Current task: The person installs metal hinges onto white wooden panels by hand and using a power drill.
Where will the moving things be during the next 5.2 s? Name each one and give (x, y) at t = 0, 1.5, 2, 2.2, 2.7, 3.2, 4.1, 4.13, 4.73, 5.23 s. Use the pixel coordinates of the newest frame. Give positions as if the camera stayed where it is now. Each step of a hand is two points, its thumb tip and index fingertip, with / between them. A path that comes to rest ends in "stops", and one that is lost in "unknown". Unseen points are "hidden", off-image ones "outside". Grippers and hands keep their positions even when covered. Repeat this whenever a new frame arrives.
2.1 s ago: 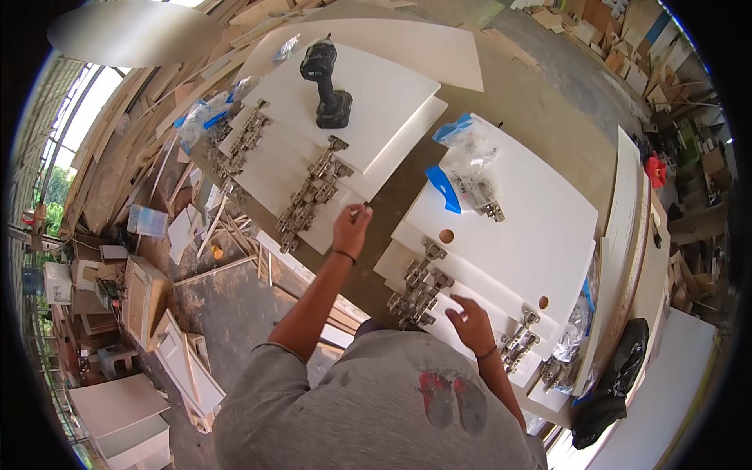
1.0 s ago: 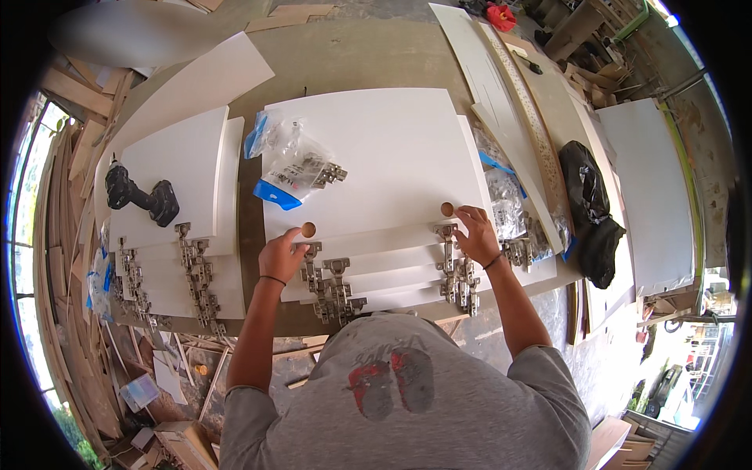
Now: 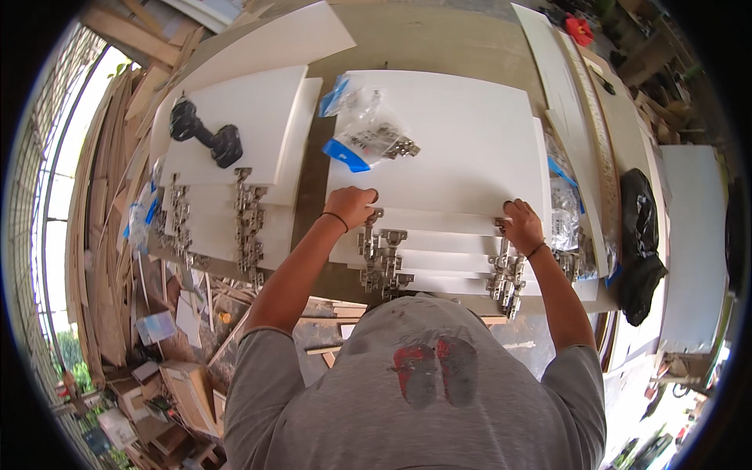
black cordless power drill: (204, 134) (207, 140) (200, 161) (240, 200) (496, 282) (587, 301) (565, 310) (565, 310) (560, 306) (573, 304)
left hand: (371, 209)/(368, 201) (221, 134)/(208, 140) (208, 156)/(199, 161) (255, 196)/(242, 191) (465, 303)/(466, 274) (462, 257)/(474, 242) (533, 236)/(538, 220) (533, 236)/(538, 221) (526, 229)/(534, 235) (495, 221)/(495, 211)
right hand: (505, 221)/(508, 214) (531, 230)/(539, 220) (494, 245)/(496, 238) (422, 267)/(427, 247) (432, 330)/(442, 277) (539, 319)/(550, 270) (535, 326)/(539, 287) (536, 325)/(539, 286) (530, 320)/(536, 287) (547, 309)/(547, 305)

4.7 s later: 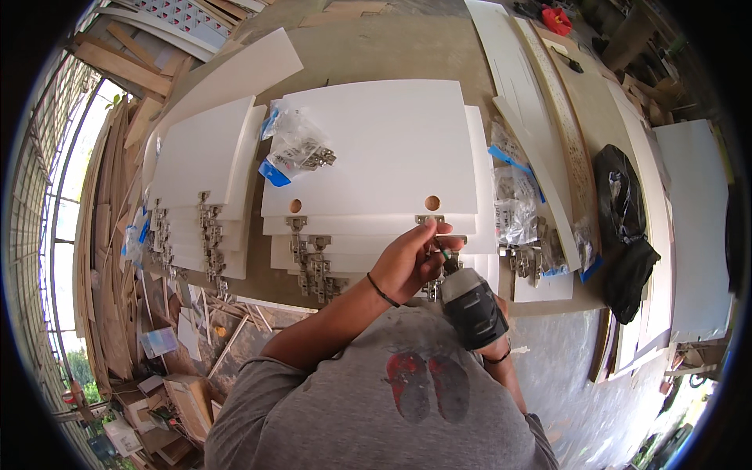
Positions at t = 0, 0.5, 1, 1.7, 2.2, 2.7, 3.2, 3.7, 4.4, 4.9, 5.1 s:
black cordless power drill: (472, 305) (503, 305) (502, 286) (494, 222) (485, 220) (484, 218) (483, 219) stops
left hand: (428, 221)/(444, 227) (429, 219)/(430, 208) (432, 220)/(429, 214) (436, 218)/(437, 212) (437, 219)/(439, 213) stops
right hand: (453, 322)/(462, 285) (484, 311)/(483, 306) (485, 299)/(493, 279) (491, 234)/(489, 222) (482, 231)/(481, 220) (482, 231)/(480, 218) (484, 234)/(482, 222) (480, 231)/(479, 219) stops

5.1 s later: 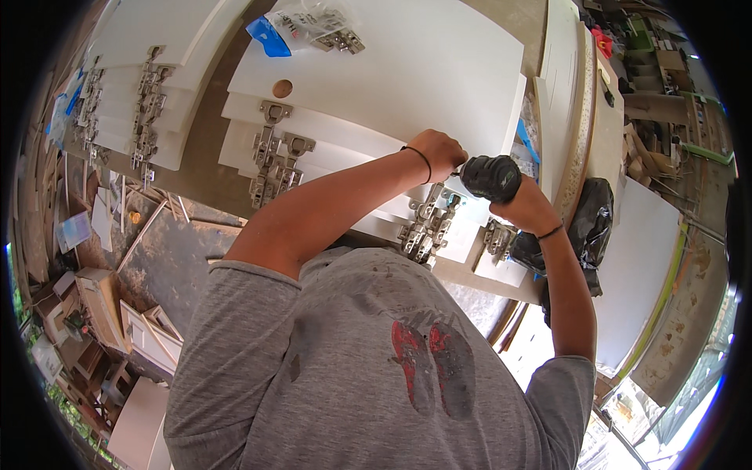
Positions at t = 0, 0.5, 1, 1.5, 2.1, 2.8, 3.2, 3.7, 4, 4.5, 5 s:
black cordless power drill: (497, 190) (504, 214) (486, 243) (492, 242) (481, 208) (487, 189) (489, 174) (487, 175) (486, 174) stops
left hand: (449, 164)/(452, 165) (444, 158)/(448, 157) (423, 174)/(434, 171) (436, 180)/(446, 181) (430, 170)/(446, 172) (434, 169)/(443, 173) (429, 176)/(439, 186) (422, 169)/(430, 183) (422, 169)/(430, 183) (422, 169)/(431, 182) (385, 189)/(396, 174)
right hand: (495, 203)/(494, 187) (494, 229)/(505, 205) (475, 258)/(484, 230) (480, 258)/(484, 229) (474, 226)/(474, 201) (481, 204)/(483, 184) (486, 192)/(482, 175) (484, 191)/(478, 170) (482, 190)/(477, 170) (481, 189)/(478, 171) (482, 194)/(479, 176)

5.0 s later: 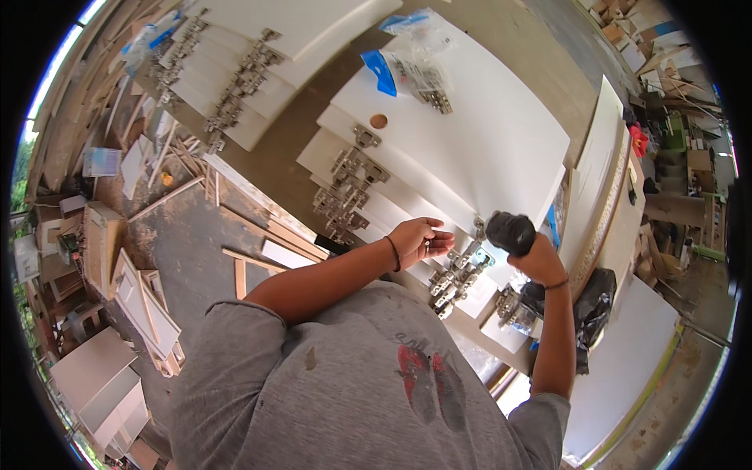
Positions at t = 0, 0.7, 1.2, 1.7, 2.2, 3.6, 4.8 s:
black cordless power drill: (513, 241) (434, 255) (397, 244) (386, 234) (386, 220) (406, 212) (419, 173)
left hand: (432, 235)/(442, 225) (378, 189)/(392, 179) (360, 171)/(372, 163) (361, 157)/(374, 160) (362, 153)/(380, 160) (376, 138)/(383, 138) (377, 144)/(383, 137)
right hand: (511, 258)/(511, 243) (419, 272)/(425, 245) (378, 258)/(390, 231) (367, 244)/(382, 216) (368, 228)/(379, 208) (389, 220)/(409, 200) (408, 183)/(418, 174)

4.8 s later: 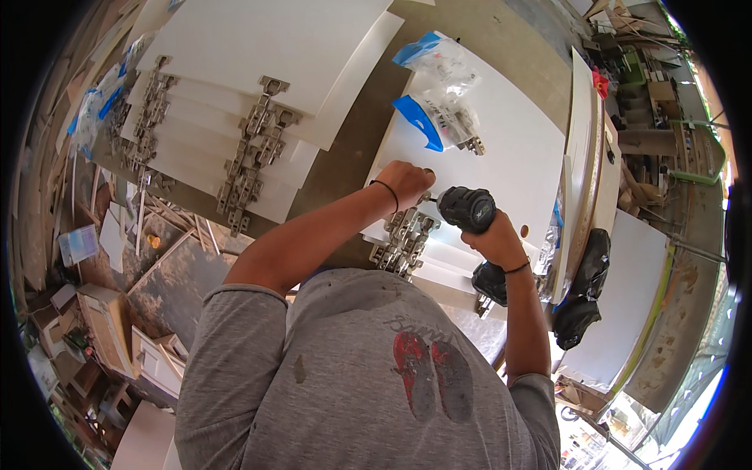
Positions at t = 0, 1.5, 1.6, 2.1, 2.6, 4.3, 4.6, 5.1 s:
black cordless power drill: (472, 221) (468, 204) (469, 207) (466, 207) (474, 226) (455, 245) (452, 242) (449, 236)
left hand: (415, 189)/(419, 181) (421, 189)/(424, 184) (423, 190)/(425, 185) (424, 190)/(426, 184) (405, 181)/(412, 176) (404, 193)/(420, 194) (407, 195)/(422, 196) (411, 192)/(431, 191)
right hand: (467, 234)/(469, 220) (468, 219)/(467, 204) (468, 220)/(467, 205) (465, 221)/(465, 205) (467, 241)/(469, 222) (445, 265)/(453, 231) (441, 261)/(448, 230) (437, 250)/(445, 235)

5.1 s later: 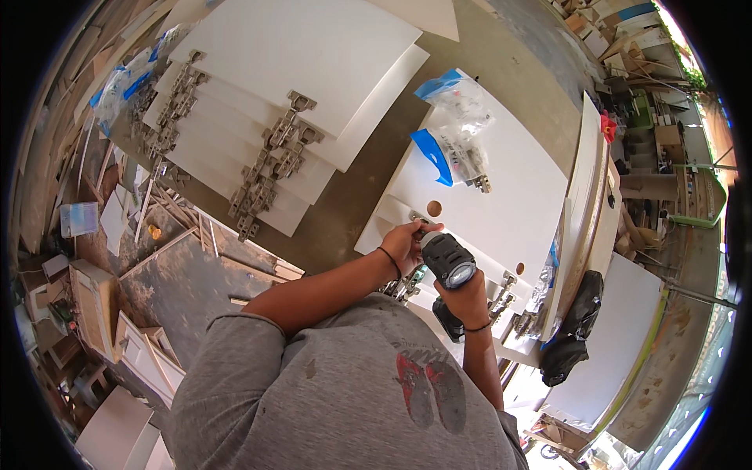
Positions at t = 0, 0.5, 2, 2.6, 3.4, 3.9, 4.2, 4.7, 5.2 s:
black cordless power drill: (449, 267) (450, 258) (456, 234) (454, 234) (452, 223) (491, 261) (530, 311) (547, 351) (545, 357)
left hand: (416, 222)/(436, 222) (417, 226)/(427, 223) (392, 237)/(403, 235) (387, 238)/(397, 235) (355, 243)/(365, 237) (323, 271)/(328, 261) (315, 267)/(319, 252) (339, 256)/(346, 240) (346, 236)/(354, 225)
right hand: (436, 279)/(445, 266) (441, 271)/(446, 253) (451, 248)/(451, 232) (449, 246)/(449, 230) (447, 242)/(452, 230) (476, 277)/(482, 250) (516, 319)/(531, 298) (543, 345)/(553, 340) (545, 349)/(548, 352)

